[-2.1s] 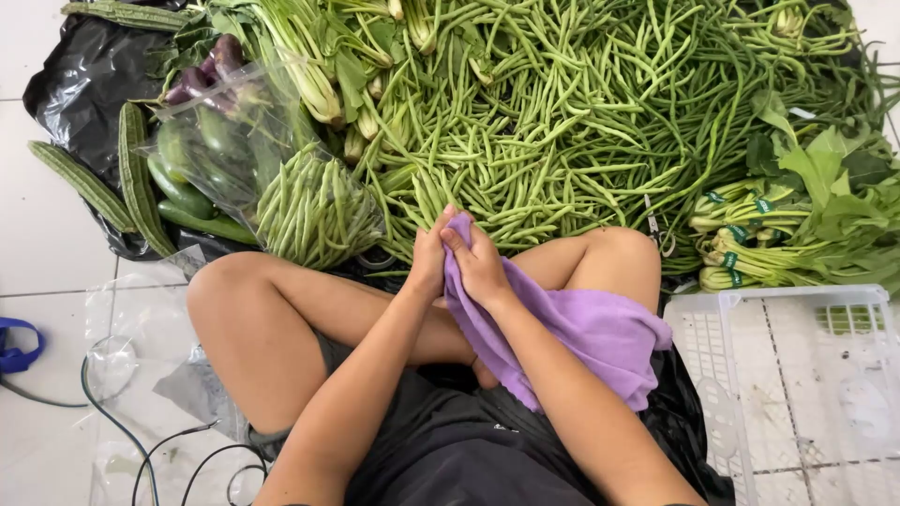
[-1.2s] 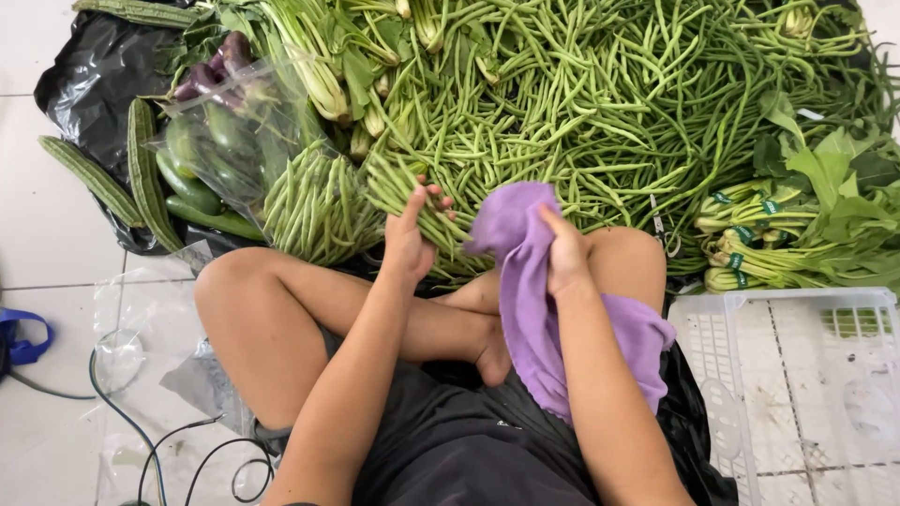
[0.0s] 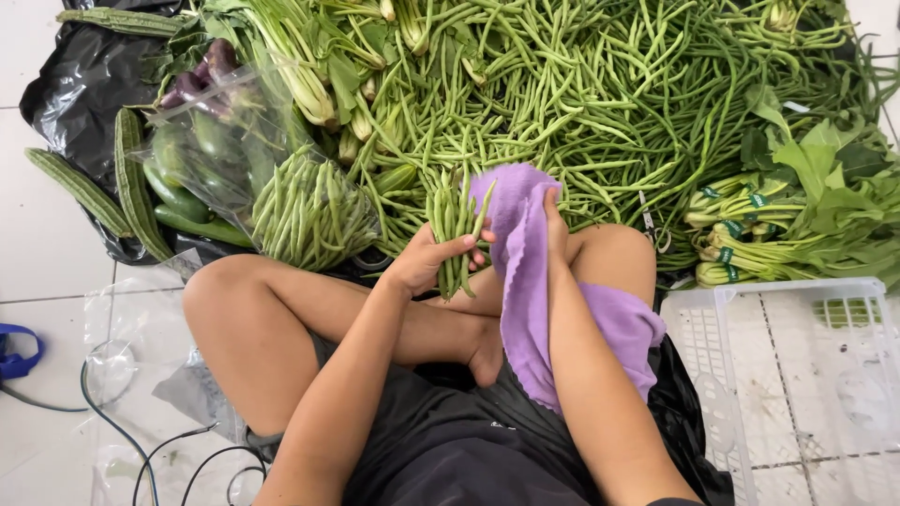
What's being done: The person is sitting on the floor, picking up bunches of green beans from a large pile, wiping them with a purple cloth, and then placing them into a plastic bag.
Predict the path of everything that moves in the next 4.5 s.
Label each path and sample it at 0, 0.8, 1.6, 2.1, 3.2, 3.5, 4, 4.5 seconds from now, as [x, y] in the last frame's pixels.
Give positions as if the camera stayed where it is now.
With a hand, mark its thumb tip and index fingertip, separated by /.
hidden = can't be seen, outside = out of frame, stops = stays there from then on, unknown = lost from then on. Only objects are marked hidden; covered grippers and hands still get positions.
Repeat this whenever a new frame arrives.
purple cloth: [534, 295] [524, 317] [529, 329] [526, 330] [523, 301] [520, 300] [524, 324] [520, 320]
bunch of green beans: [453, 232] [458, 241] [470, 263] [462, 260] [453, 226] [450, 220] [454, 240] [458, 219]
left hand: [476, 239]/[480, 230] [473, 243]/[475, 242] [491, 270]/[488, 272] [486, 262]/[477, 266] [474, 238]/[475, 233] [474, 234]/[475, 220] [477, 251]/[478, 232] [485, 256]/[487, 239]
right hand: [557, 187]/[499, 184] [476, 218]/[484, 220] [470, 225]/[474, 208] [461, 239]/[467, 217] [513, 213]/[489, 201] [517, 215]/[491, 201] [464, 237]/[466, 224] [460, 233]/[462, 222]

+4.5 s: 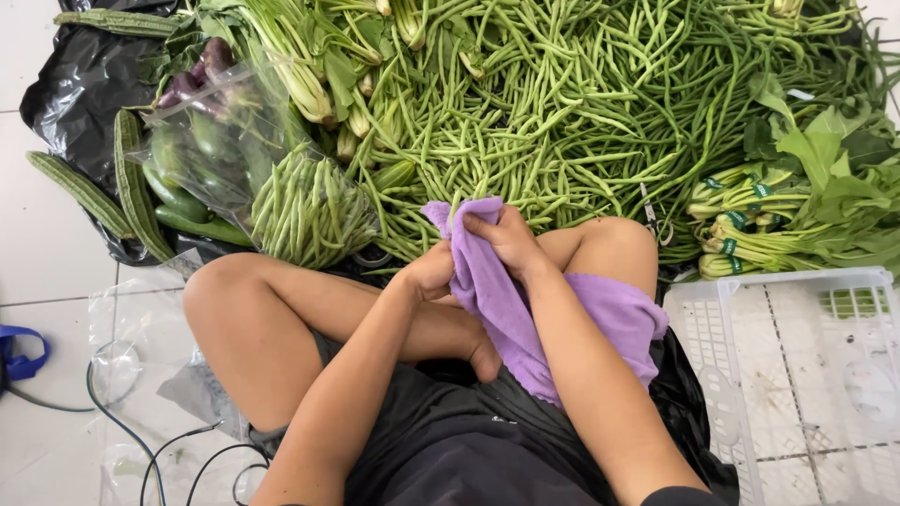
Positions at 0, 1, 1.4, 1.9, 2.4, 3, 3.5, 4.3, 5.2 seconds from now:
purple cloth: [520, 312] [513, 302] [519, 301] [522, 300] [540, 294] [570, 310] [528, 308] [579, 314] [545, 282]
bunch of green beans: [457, 211] [413, 192] [394, 184] [390, 206] [394, 206] [405, 204] [414, 208] [411, 216] [428, 220]
left hand: [485, 248]/[486, 230] [485, 249]/[489, 233] [422, 189]/[425, 179] [405, 190]/[405, 169] [401, 187]/[401, 170] [432, 197]/[428, 184] [423, 193]/[425, 187] [425, 208]/[409, 187] [425, 187]/[434, 200]
right hand: [458, 225]/[461, 214] [497, 183]/[473, 195] [507, 182]/[483, 170] [494, 217]/[501, 197] [563, 187]/[555, 182] [453, 221]/[449, 218] [505, 198]/[516, 195] [506, 241]/[486, 237] [540, 198]/[543, 189]

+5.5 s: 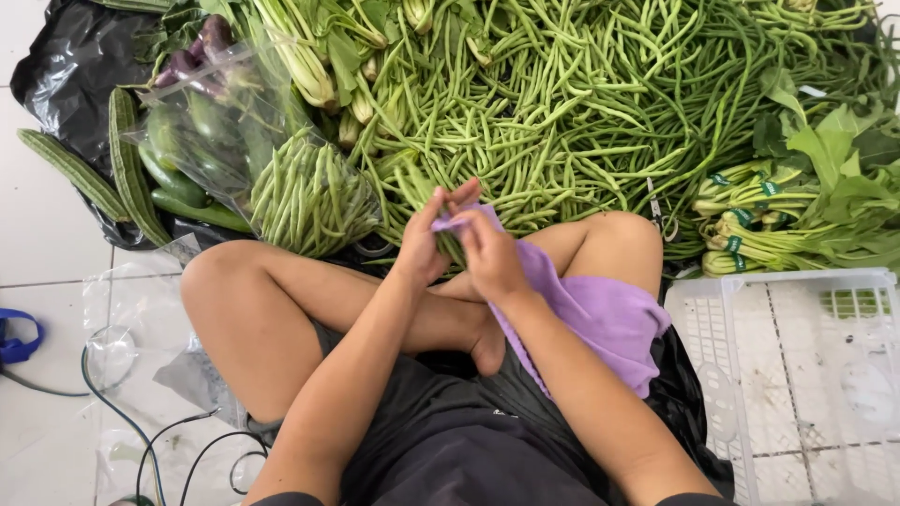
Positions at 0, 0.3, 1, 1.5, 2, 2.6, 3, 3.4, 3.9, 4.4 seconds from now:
purple cloth: [579, 312] [579, 314] [557, 301] [548, 286] [538, 293] [549, 291] [552, 292] [559, 302] [558, 280] [557, 304]
bunch of green beans: [426, 204] [412, 212] [399, 201] [425, 217] [460, 227] [468, 235] [458, 234] [453, 225] [436, 208] [427, 188]
left hand: [435, 189]/[450, 203] [399, 181]/[414, 190] [398, 185]/[416, 187] [407, 182]/[418, 195] [494, 252]/[474, 237] [486, 246]/[485, 242] [475, 242]/[471, 237] [459, 207]/[460, 215] [453, 203]/[447, 189] [417, 188]/[445, 195]
right hand: [465, 233]/[452, 223] [479, 225]/[462, 214] [427, 265]/[415, 233] [569, 195]/[562, 188] [534, 200]/[529, 195] [575, 192]/[557, 199] [543, 224]/[538, 188] [515, 238]/[543, 197] [576, 204]/[564, 208] [433, 262]/[431, 222]

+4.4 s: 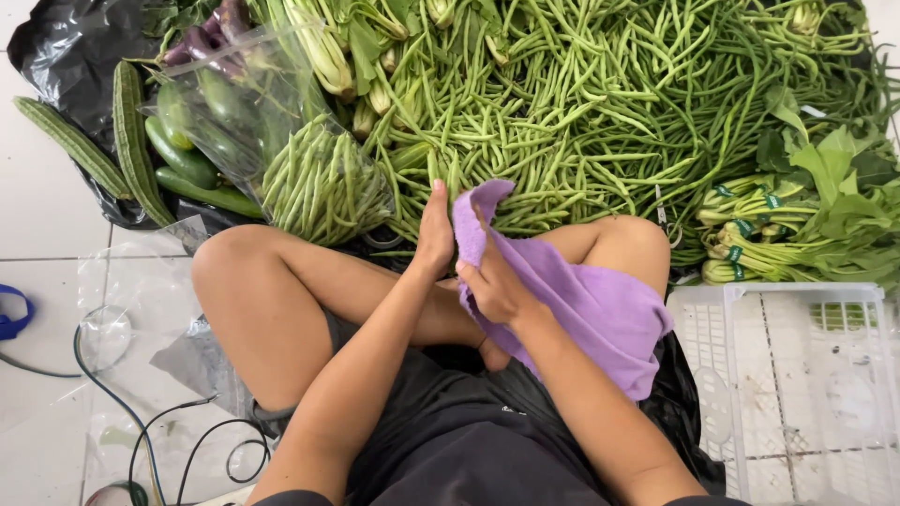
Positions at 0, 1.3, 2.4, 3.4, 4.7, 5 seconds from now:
purple cloth: [574, 302] [588, 308] [593, 312] [596, 313] [579, 309] [573, 308]
bunch of green beans: [444, 183] [459, 216] [448, 206] [428, 218] [418, 201] [405, 200]
left hand: [435, 182]/[460, 191] [476, 204]/[482, 219] [480, 206]/[473, 207] [411, 183]/[430, 199] [412, 199]/[437, 202] [386, 188]/[417, 200]
right hand: [454, 254]/[452, 216] [466, 217]/[460, 204] [464, 216]/[458, 201] [539, 204]/[528, 215] [443, 257]/[436, 210] [475, 263]/[471, 283]

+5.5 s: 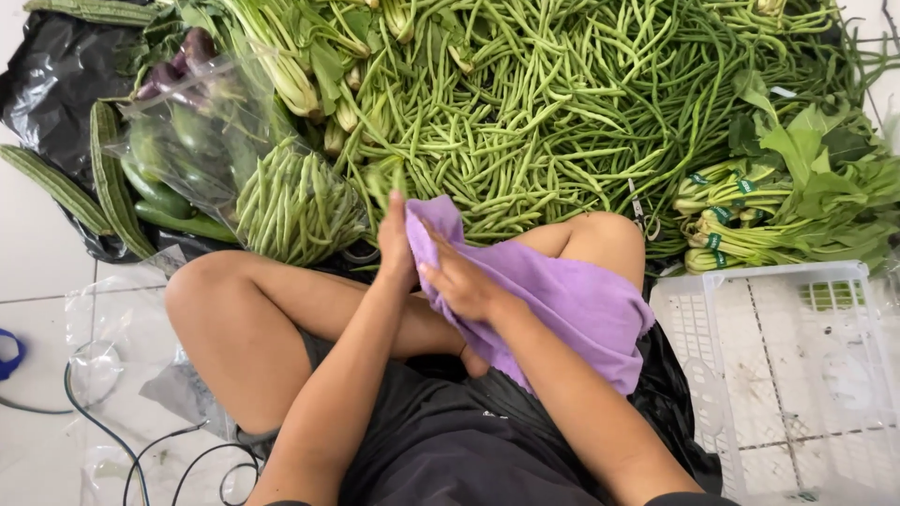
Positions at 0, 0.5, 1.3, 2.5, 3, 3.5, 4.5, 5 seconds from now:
bunch of green beans: [390, 190] [422, 202] [408, 213] [445, 214] [440, 203] [465, 200] [458, 223] [427, 237]
left hand: [400, 187]/[416, 209] [400, 184]/[426, 190] [438, 209]/[427, 219] [425, 193]/[446, 209] [455, 208]/[433, 186] [458, 221]/[434, 188] [424, 207]/[442, 192] [304, 128]/[308, 110]
right hand: [419, 264]/[407, 226] [439, 246]/[430, 193] [499, 191]/[495, 168] [435, 214]/[437, 208] [452, 217]/[438, 217] [446, 200]/[454, 207] [456, 203]/[448, 206] [403, 247]/[410, 247]

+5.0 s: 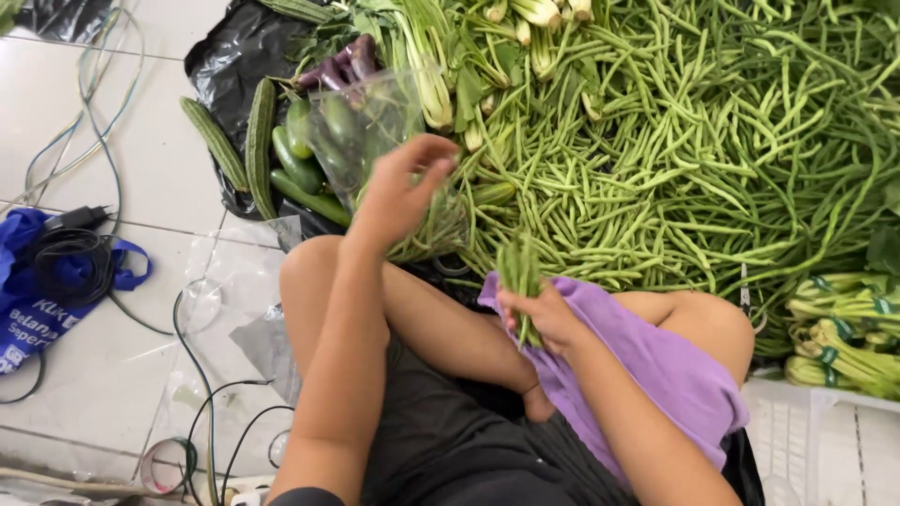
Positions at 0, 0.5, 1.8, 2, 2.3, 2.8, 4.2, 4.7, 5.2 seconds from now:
bunch of green beans: [522, 288] [485, 197] [441, 45] [441, 42] [423, 46] [377, 86] [394, 168] [381, 186] [387, 189]
clear plastic bag of green beans: [394, 155] [378, 174] [385, 197] [390, 197] [393, 201] [398, 206] [393, 192] [389, 199] [383, 201]
left hand: [449, 163]/[458, 148] [312, 144]/[309, 115] [336, 177]/[330, 178] [327, 184]/[326, 154] [340, 191]/[338, 136] [363, 192]/[325, 129] [373, 182]/[321, 106] [370, 191]/[323, 106] [349, 178]/[299, 110]
right hand: [495, 292]/[501, 293] [462, 213]/[471, 207] [432, 32]/[423, 19] [423, 33]/[421, 26] [422, 30]/[417, 14] [360, 99]/[363, 89] [433, 192]/[423, 175] [417, 190]/[412, 177] [409, 174]/[403, 178]

